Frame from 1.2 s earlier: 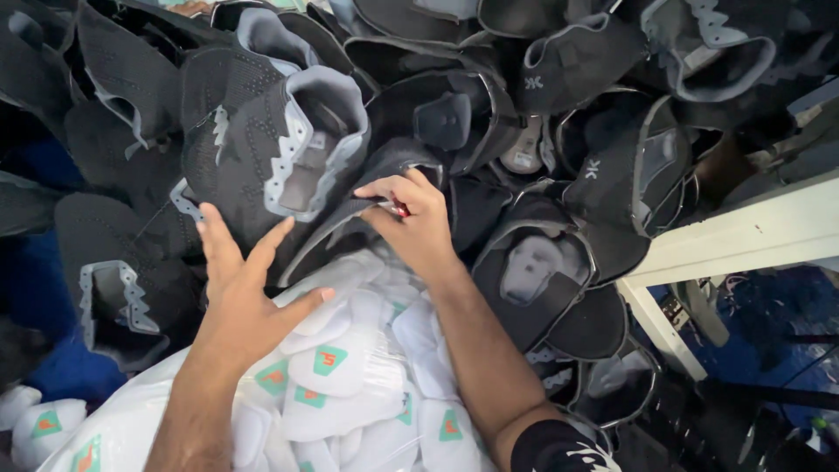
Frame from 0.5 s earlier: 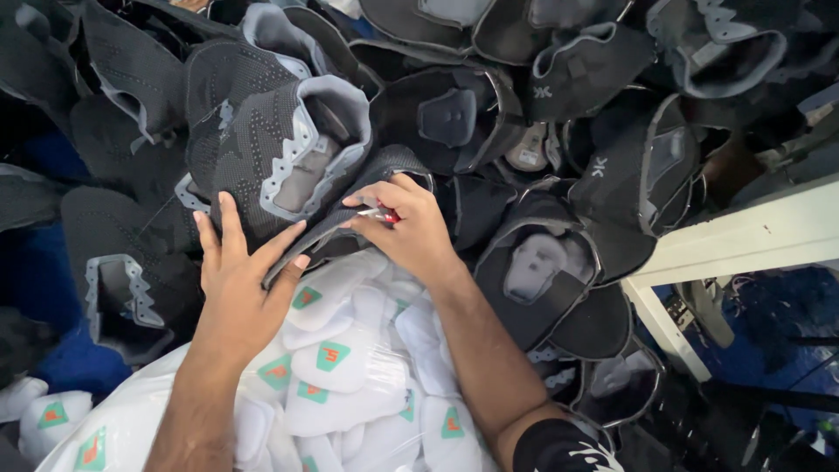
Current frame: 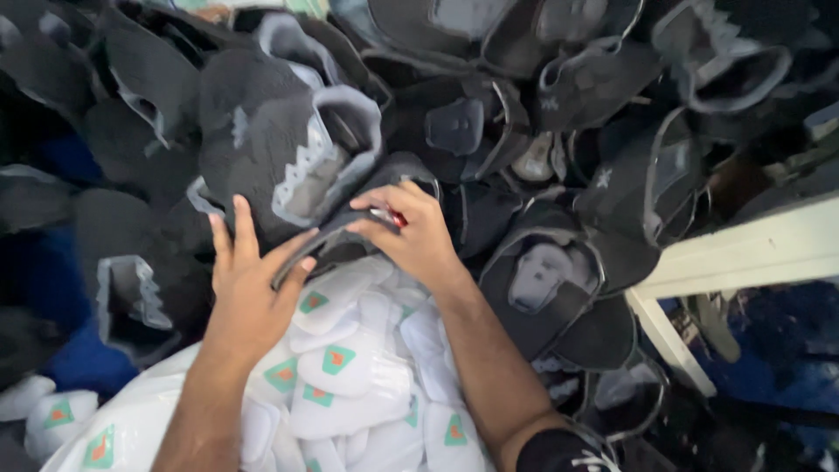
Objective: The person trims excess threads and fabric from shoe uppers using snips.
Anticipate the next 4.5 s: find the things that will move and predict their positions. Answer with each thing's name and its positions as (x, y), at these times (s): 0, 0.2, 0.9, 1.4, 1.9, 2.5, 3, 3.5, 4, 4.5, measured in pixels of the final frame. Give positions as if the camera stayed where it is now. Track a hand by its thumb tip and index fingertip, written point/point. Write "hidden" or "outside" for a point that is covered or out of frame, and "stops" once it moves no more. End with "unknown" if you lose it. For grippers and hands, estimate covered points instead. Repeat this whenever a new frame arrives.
red-handled thread snips: (387, 218) (402, 205) (438, 170) (421, 174) (409, 178) (386, 180) (357, 181) (335, 183) (333, 183) (352, 196)
black shoe upper with grey lining: (357, 220) (355, 224) (350, 216) (355, 216) (341, 215) (331, 222) (331, 222) (331, 222) (331, 222) hidden
black shoe upper with grey tongue: hidden hidden outside (85, 132) (88, 156) (63, 151) (46, 170) (76, 184) (64, 185) (115, 205)
left hand: (310, 266)/(311, 234) (314, 255)/(311, 229) outside (108, 239)/(128, 212) (93, 245)/(96, 213) (89, 241)/(92, 217) (106, 248)/(100, 232) (102, 248)/(98, 231) (96, 245)/(91, 233) outside/(30, 247)
right hand: (354, 231)/(359, 206) (363, 215)/(370, 185) (425, 175)/(417, 162) (411, 186)/(407, 172) (400, 186)/(396, 175) outside (338, 172)/(320, 172) (313, 177)/(295, 180) (308, 177)/(291, 183) (336, 190)/(313, 191)

